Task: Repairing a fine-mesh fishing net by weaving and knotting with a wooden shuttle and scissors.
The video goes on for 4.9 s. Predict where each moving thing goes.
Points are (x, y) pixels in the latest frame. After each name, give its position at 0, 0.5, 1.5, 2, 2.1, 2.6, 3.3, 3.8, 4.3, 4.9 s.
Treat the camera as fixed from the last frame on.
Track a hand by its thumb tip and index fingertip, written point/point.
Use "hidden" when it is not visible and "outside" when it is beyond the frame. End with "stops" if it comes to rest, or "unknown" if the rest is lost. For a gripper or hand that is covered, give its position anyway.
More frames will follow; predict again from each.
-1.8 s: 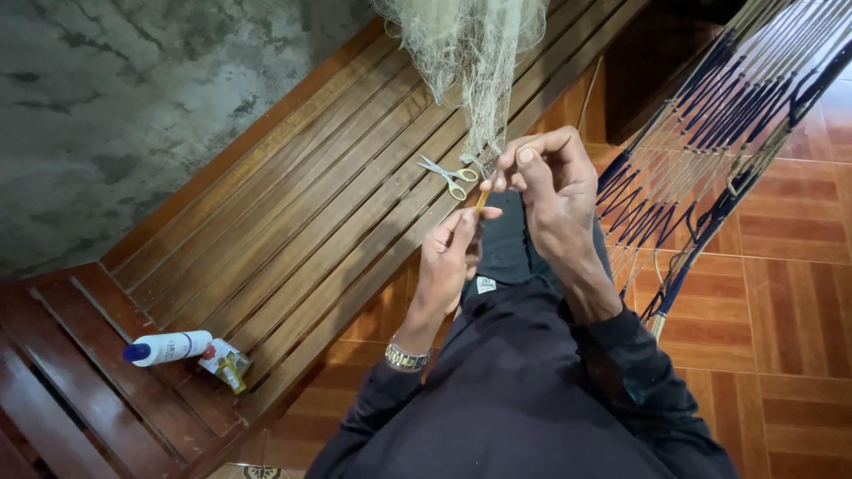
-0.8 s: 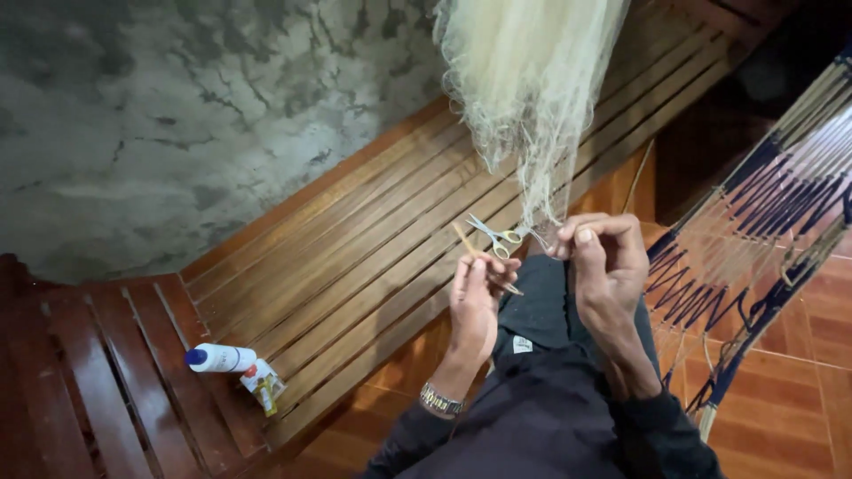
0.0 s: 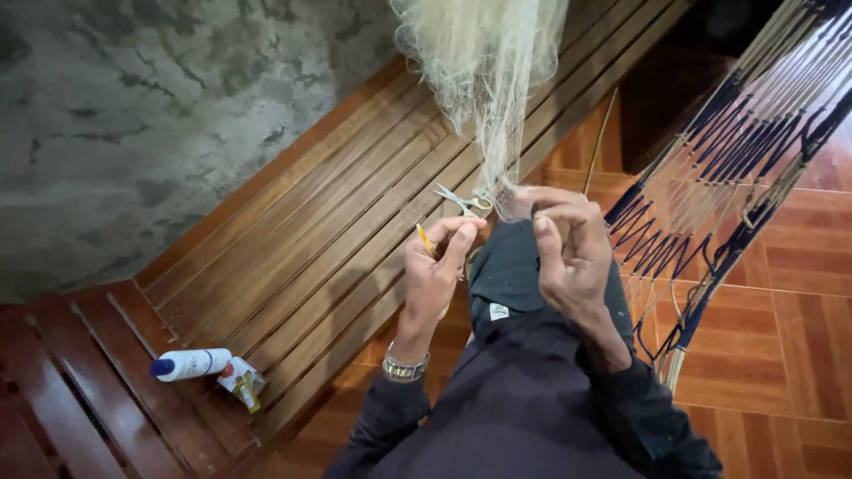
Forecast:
wooden netting shuttle: (431, 247) (436, 248) (375, 255) (390, 265) (392, 268) (391, 255) (410, 272) (411, 273) (381, 240) (405, 231)
white fine-mesh fishing net: (490, 69) (489, 73) (455, 116) (466, 98) (468, 97) (465, 98) (466, 99) (489, 77) (516, 41) (519, 47)
left hand: (472, 229)/(482, 220) (486, 223)/(499, 215) (416, 214)/(427, 218) (420, 214)/(428, 220) (420, 214)/(427, 218) (429, 215)/(433, 224) (432, 224)/(434, 222) (435, 224)/(437, 229) (423, 219)/(434, 230) (443, 224)/(442, 233)
right hand: (537, 213)/(539, 220) (494, 243)/(487, 243) (478, 198)/(471, 200) (436, 202)/(437, 204) (439, 201)/(440, 206) (449, 219)/(426, 199) (443, 218)/(446, 221) (431, 205)/(431, 204) (459, 220)/(440, 206) (458, 225)/(453, 223)

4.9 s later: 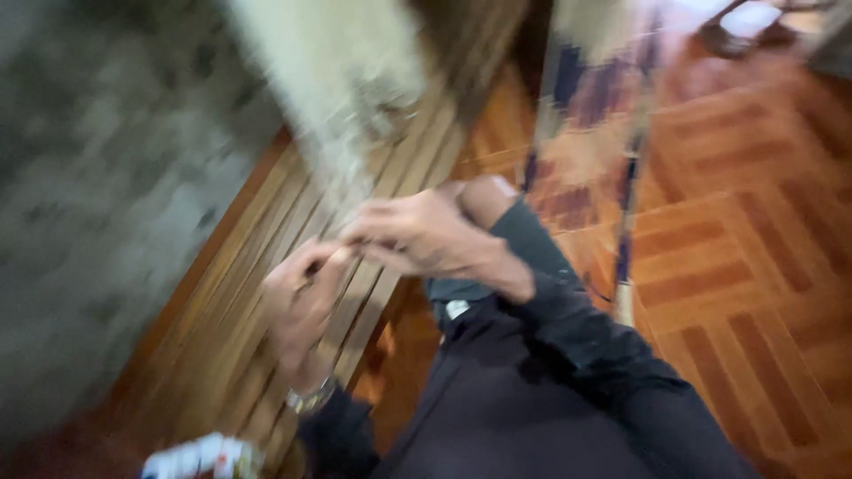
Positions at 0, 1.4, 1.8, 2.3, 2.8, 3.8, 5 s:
wooden netting shuttle: (310, 270) (298, 329) (349, 295) (352, 304) (348, 297) (384, 286) (435, 191)
white fine-mesh fishing net: (339, 80) (313, 113) (306, 92) (306, 92) (306, 92) (318, 113) (301, 154)
left hand: (345, 251)/(347, 260) (312, 284)/(315, 272) (357, 292)/(301, 255) (377, 306)/(328, 253) (289, 265)/(321, 261) (296, 216)/(306, 209) (297, 241)/(309, 236)
right hand: (351, 249)/(346, 249) (351, 217)/(350, 219) (355, 301)/(336, 263) (379, 286)/(368, 285) (393, 292)/(364, 285) (395, 291)/(389, 292) (391, 204)/(384, 200)

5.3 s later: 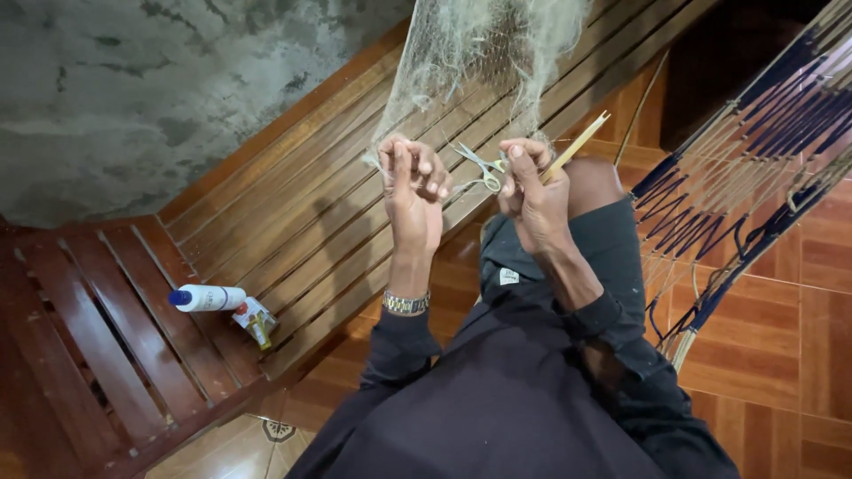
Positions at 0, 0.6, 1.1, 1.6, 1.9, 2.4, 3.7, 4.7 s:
wooden netting shuttle: (567, 154) (564, 155) (535, 167) (535, 170) (532, 173) (529, 176) (414, 319) (356, 310)
white fine-mesh fishing net: (482, 56) (492, 55) (456, 60) (446, 64) (451, 56) (463, 51) (426, 48) (434, 71)
left hand: (396, 146)/(408, 145) (414, 155)/(423, 161) (398, 165)/(381, 178) (395, 169)/(387, 181) (398, 171)/(394, 178) (395, 183)/(397, 183) (394, 195)/(393, 189) (415, 200)/(429, 172)
right hand: (514, 145)/(506, 141) (510, 151)/(502, 148) (483, 170)/(475, 165) (485, 173)/(477, 170) (486, 175)/(481, 172) (482, 181)/(474, 178) (426, 322)/(405, 292) (380, 326)/(369, 312)

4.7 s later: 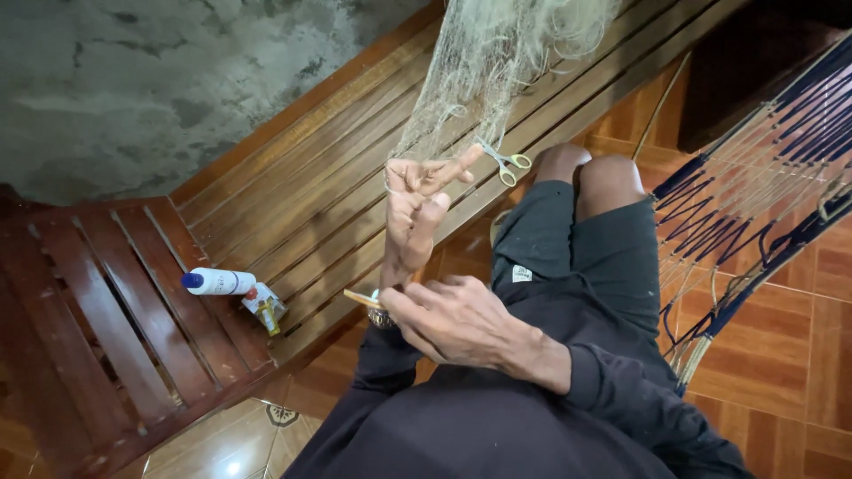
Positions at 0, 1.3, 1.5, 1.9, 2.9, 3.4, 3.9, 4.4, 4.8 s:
wooden netting shuttle: (375, 303) (612, 185) (624, 183) (617, 246) (536, 259) (610, 233) (623, 236) (554, 179) (463, 138)
white fine-mesh fishing net: (495, 56) (457, 79) (458, 77) (465, 76) (487, 76) (515, 72) (512, 69) (464, 64) (472, 67)
left hand: (440, 193)/(456, 165) (404, 179)/(388, 191) (409, 181)/(390, 191) (412, 178)/(393, 188) (423, 184)/(413, 184) (475, 184)/(464, 183) (445, 181)/(436, 184) (358, 175)/(355, 177) (375, 181)/(372, 185)
right hand: (400, 321)/(388, 306) (598, 222)/(589, 198) (620, 217)/(615, 198) (581, 280)/(625, 235) (528, 276)/(499, 261) (584, 249)/(569, 229) (593, 250)/(573, 232) (523, 215)/(513, 191) (450, 165)/(436, 146)

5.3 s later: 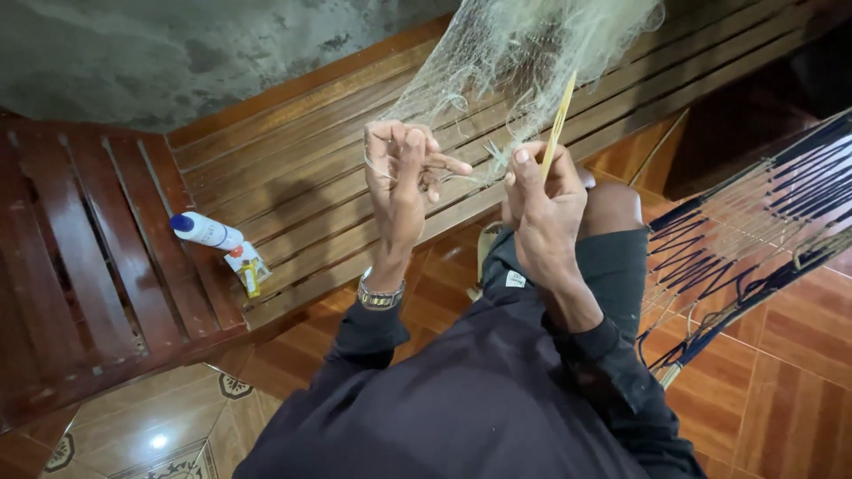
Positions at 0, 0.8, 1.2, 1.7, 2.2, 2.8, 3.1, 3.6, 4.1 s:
wooden netting shuttle: (555, 136) (612, 149) (628, 150) (618, 151) (599, 149) (570, 185) (565, 194) (437, 237) (532, 224)
white fine-mesh fishing net: (522, 56) (574, 71) (592, 69) (602, 67) (596, 69) (556, 54) (543, 51) (537, 57) (503, 56)
left hand: (411, 133)/(408, 144) (484, 142)/(480, 146) (516, 152)/(535, 150) (498, 141)/(504, 153) (491, 136)/(498, 150) (450, 132)/(460, 147) (457, 132)/(465, 147) (440, 122)/(449, 139) (407, 107)/(408, 121)
right hand: (523, 150)/(520, 149) (579, 162)/(577, 166) (593, 168)/(592, 168) (588, 167)/(587, 168) (572, 168)/(569, 171) (557, 207)/(535, 204) (547, 214)/(524, 202) (455, 258)/(419, 277) (527, 230)/(508, 215)

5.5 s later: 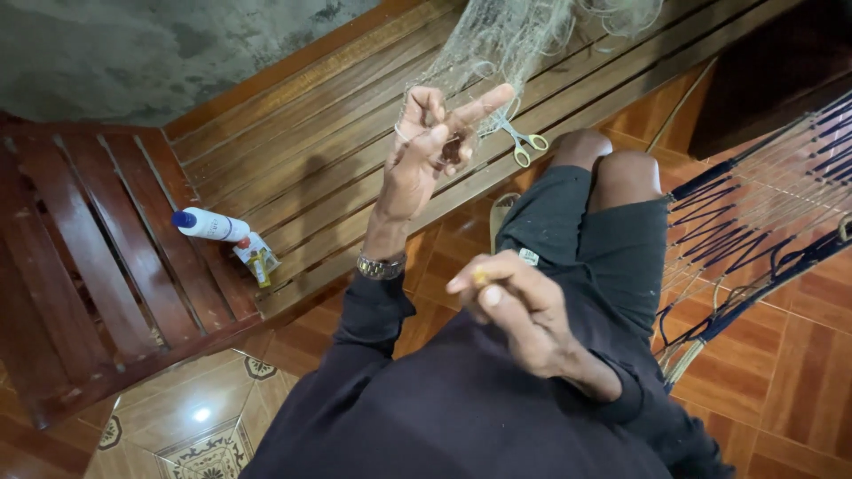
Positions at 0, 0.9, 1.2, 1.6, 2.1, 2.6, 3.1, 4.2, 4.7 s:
wooden netting shuttle: (481, 278) (537, 231) (518, 170) (505, 165) (503, 163) (494, 161) (500, 150) (673, 172) (682, 175)
white fine-mesh fishing net: (516, 40) (531, 31) (533, 31) (534, 27) (538, 27) (540, 22) (568, 11) (574, 16) (556, 14)
left hand: (448, 130)/(433, 129) (433, 115)/(450, 121) (426, 120)/(448, 125) (426, 122)/(451, 129) (427, 127)/(451, 134) (423, 126)/(449, 136) (469, 135)/(482, 144) (474, 144)/(464, 151) (469, 148)/(449, 147)
right hand: (487, 295)/(467, 281) (524, 229)/(508, 215) (531, 191)/(527, 166) (521, 185)/(512, 167) (524, 185)/(514, 168) (519, 181)/(508, 162) (521, 172)/(532, 146) (688, 180)/(678, 159) (690, 184)/(671, 170)

